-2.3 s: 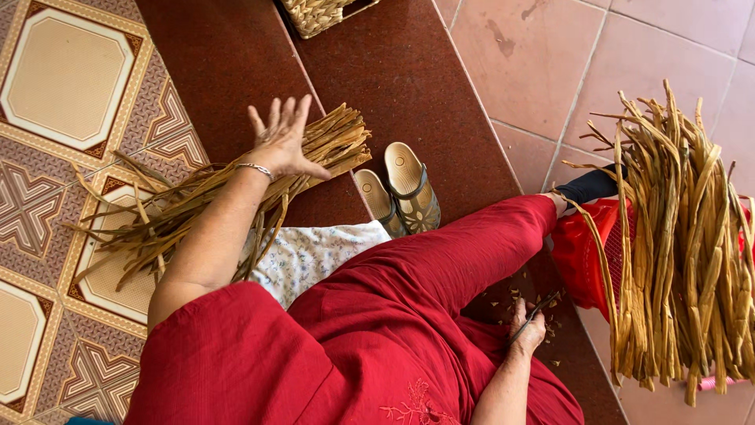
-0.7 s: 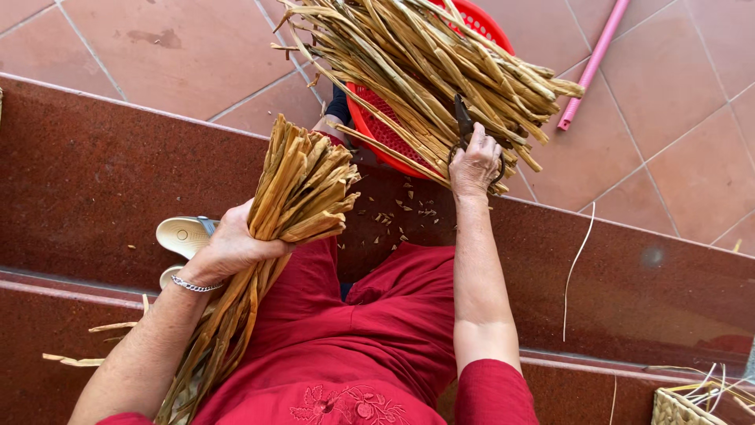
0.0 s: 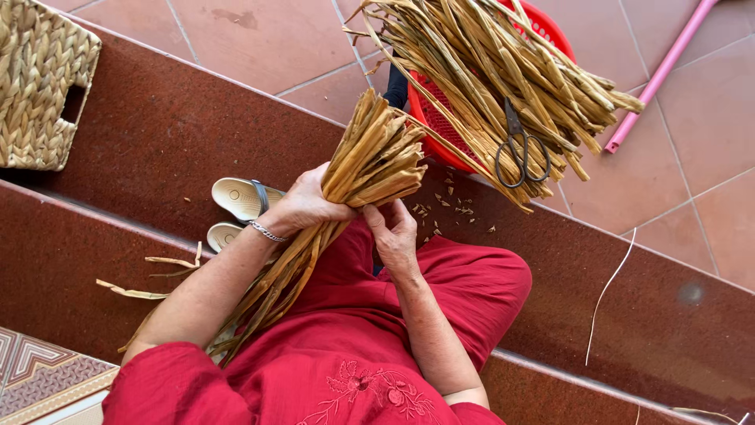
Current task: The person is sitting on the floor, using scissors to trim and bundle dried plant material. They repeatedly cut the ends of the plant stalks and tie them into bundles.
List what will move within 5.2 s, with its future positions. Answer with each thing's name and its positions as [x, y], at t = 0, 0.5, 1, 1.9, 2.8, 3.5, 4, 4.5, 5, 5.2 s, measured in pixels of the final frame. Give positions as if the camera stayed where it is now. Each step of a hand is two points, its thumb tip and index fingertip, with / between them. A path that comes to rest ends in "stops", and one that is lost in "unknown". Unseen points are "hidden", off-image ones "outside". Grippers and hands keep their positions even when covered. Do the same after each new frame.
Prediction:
large bundle of dried stalks: [313, 230] [304, 237] [280, 230] [255, 247] [238, 271] [246, 259] [254, 266] [282, 277] [285, 268] [287, 266]
single dried stalk tie: hidden [403, 190] [461, 190] [364, 148] [370, 203] [360, 221] [360, 233] [346, 231] stops
left hand: [352, 213]/[358, 172] [351, 223]/[363, 178] [322, 207]/[330, 183] [370, 227]/[374, 183] [374, 254]/[369, 218] [365, 232]/[360, 219] [360, 248]/[353, 236] [342, 233]/[325, 231] [323, 223]/[313, 217] [317, 221]/[308, 217]
right hand: [369, 206]/[370, 193] [383, 203]/[375, 198] [502, 207]/[484, 195] [370, 231]/[368, 220] [367, 221]/[372, 204] [362, 229]/[367, 226] [367, 229]/[362, 234] [357, 235]/[360, 235] [367, 239]/[374, 244] [372, 238]/[380, 243]

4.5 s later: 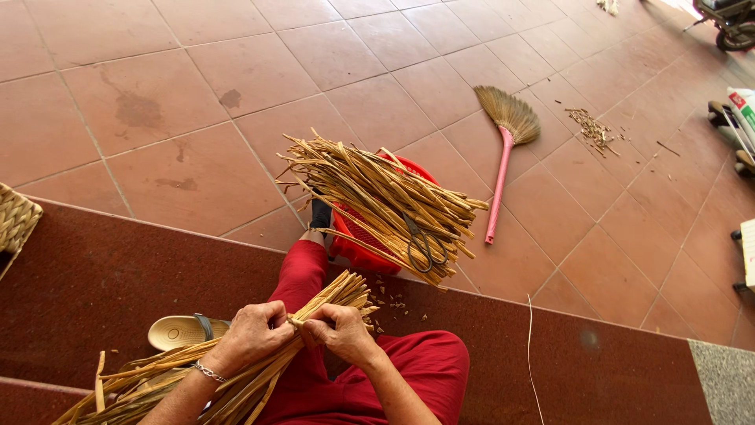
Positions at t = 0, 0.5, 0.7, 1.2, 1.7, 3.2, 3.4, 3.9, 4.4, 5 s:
large bundle of dried stalks: [242, 372] [245, 361] [246, 362] [218, 343] [287, 291] outside outside outside outside outside
single dried stalk tie: [296, 321] [298, 323] [299, 324] [289, 302] [335, 259] outside outside outside outside outside
left hand: [292, 324]/[276, 328] [274, 319]/[264, 317] [267, 320]/[257, 319] [266, 349]/[260, 288] [308, 309]/[303, 264] [360, 315]/[381, 275] [330, 306]/[357, 273] [339, 315]/[358, 283] [338, 321]/[359, 295] [332, 330]/[354, 307]
right hand: [307, 321]/[309, 322] [316, 323]/[322, 327] [319, 324]/[327, 327] [333, 340]/[337, 333] [316, 322]/[316, 287] outside outside outside outside outside

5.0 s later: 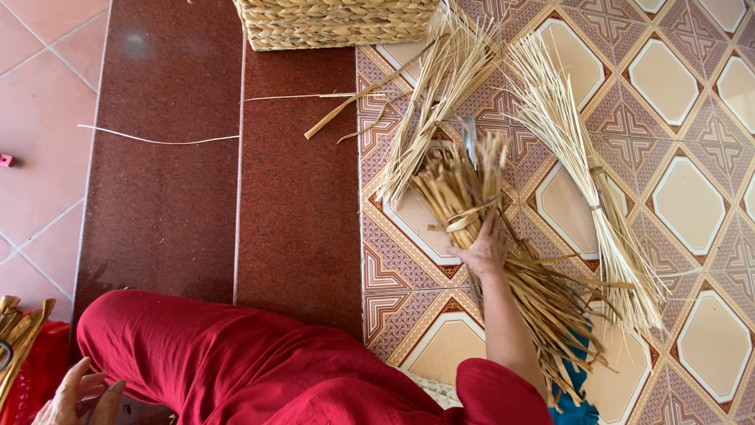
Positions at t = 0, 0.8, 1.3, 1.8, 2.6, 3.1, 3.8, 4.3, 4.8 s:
large bundle of dried stalks: [501, 254] [390, 246] [365, 136] [357, 114] [334, 67] [266, 89] stops
black metal scissors: [5, 353] [5, 353] [5, 353] [5, 353] [5, 353] [5, 353] outside outside outside
single dried stalk tie: [467, 218] [341, 248] [309, 136] [300, 109] [270, 61] [290, 100] stops
smaller bundle of brown stalks: [507, 236] [382, 225] [345, 119] [331, 87] [310, 35] hidden hidden hidden hidden
bundle of thin pale strips: [433, 109] [367, 104] [369, 64] [368, 58] [367, 24] hidden hidden hidden hidden
handful of dried stalks: hidden hidden hidden hidden hidden hidden [10, 374] outside outside
left hand: [122, 384]/[84, 363] [106, 393]/[80, 377] [66, 419]/[33, 404] [76, 407]/[40, 389] [82, 387]/[51, 371] [39, 370]/[26, 368] [22, 326]/outside outside outside
right hand: [444, 251]/[495, 206] [358, 251]/[361, 224] [349, 145]/[324, 108] [328, 139]/[329, 75] [310, 108]/[321, 65] [121, 218]/[115, 214] [41, 269]/[12, 267] [21, 260]/outside outside

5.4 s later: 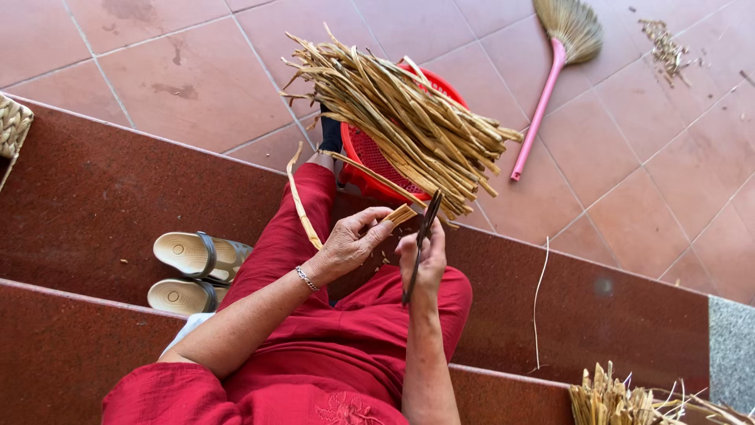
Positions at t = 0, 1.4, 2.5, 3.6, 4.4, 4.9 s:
black metal scissors: [421, 242] [399, 263] [447, 264] [445, 256] [421, 266] [420, 266]
handful of dried stalks: [330, 242] [335, 234] [392, 195] [368, 237] [359, 226] [362, 225]
left hand: [389, 226]/[395, 214] [391, 234]/[393, 237] [422, 210]/[421, 208] [421, 247]/[423, 239] [406, 236]/[404, 240] [406, 235]/[404, 240]
right hand: [409, 238]/[421, 212] [391, 271]/[395, 244] [444, 261]/[426, 252] [411, 255]/[425, 241] [406, 263]/[400, 253] [406, 268]/[407, 247]

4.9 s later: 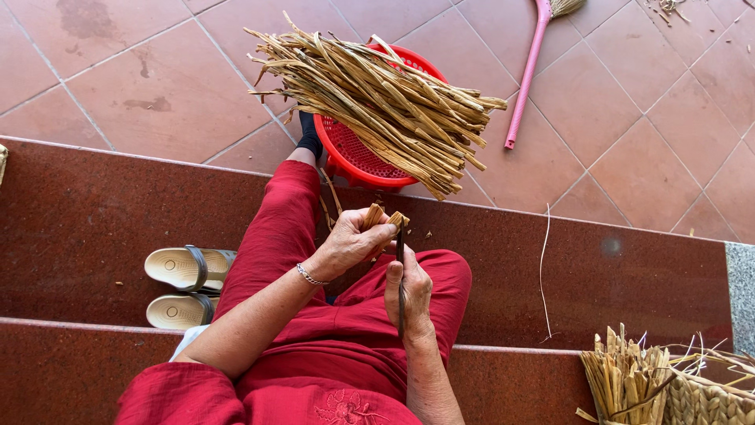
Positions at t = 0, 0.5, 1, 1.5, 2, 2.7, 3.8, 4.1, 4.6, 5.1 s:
black metal scissors: [400, 266] [399, 266] [401, 263] [411, 263] [418, 257] [422, 248] [417, 260] [421, 263] [425, 264] [405, 257]
handful of dried stalks: [346, 222] [347, 222] [349, 226] [355, 207] [370, 189] [369, 219] [369, 220] [375, 203] [384, 203] [369, 216]
left hand: [391, 227]/[390, 232] [391, 232]/[389, 238] [391, 244]/[389, 248] [394, 197]/[387, 178] [413, 180]/[417, 175] [399, 227]/[398, 233] [397, 223]/[393, 231] [414, 206]/[410, 195] [425, 201]/[421, 197] [400, 220]/[401, 222]
right hand: [394, 262]/[395, 239] [396, 264]/[394, 239] [403, 256]/[390, 254] [432, 244]/[396, 248] [440, 241]/[405, 241] [426, 244]/[410, 232] [438, 246]/[401, 245] [448, 250]/[411, 243] [445, 252]/[415, 244] [403, 245]/[400, 232]

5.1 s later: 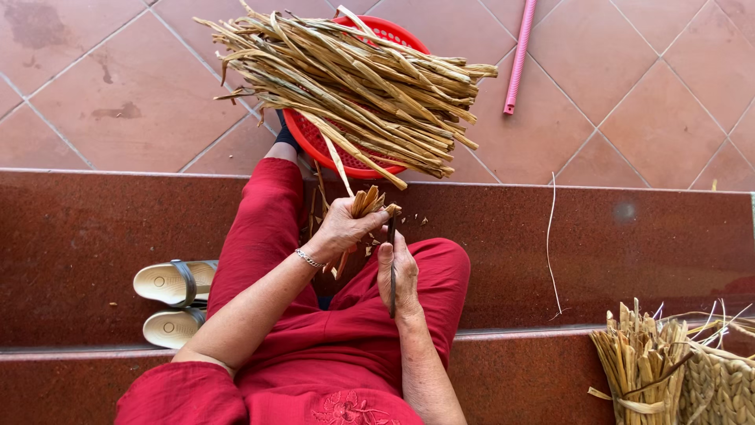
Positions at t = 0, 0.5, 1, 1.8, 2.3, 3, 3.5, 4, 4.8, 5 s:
black metal scissors: [392, 254] [387, 258] [400, 251] [414, 254] [400, 257] [395, 257] [405, 250] [420, 250] [412, 248] [410, 242]
handful of dried stalks: [350, 213] [347, 219] [350, 220] [356, 193] [355, 219] [353, 221] [356, 226] [361, 187] [371, 192] [354, 203]
left hand: [384, 214]/[386, 215] [383, 220]/[383, 225] [385, 220]/[379, 226] [392, 186]/[393, 186] [394, 213]/[395, 212] [389, 218]/[386, 222] [389, 225]/[392, 224] [410, 176]/[400, 159] [413, 175]/[407, 174] [392, 190]/[386, 193]
right hand: [386, 243]/[386, 226] [384, 249]/[376, 239] [409, 241]/[384, 241] [428, 239]/[401, 239] [393, 240]/[395, 225] [391, 245]/[390, 236] [407, 242]/[394, 237] [446, 233]/[411, 230] [414, 231]/[399, 231] [405, 228]/[397, 218]

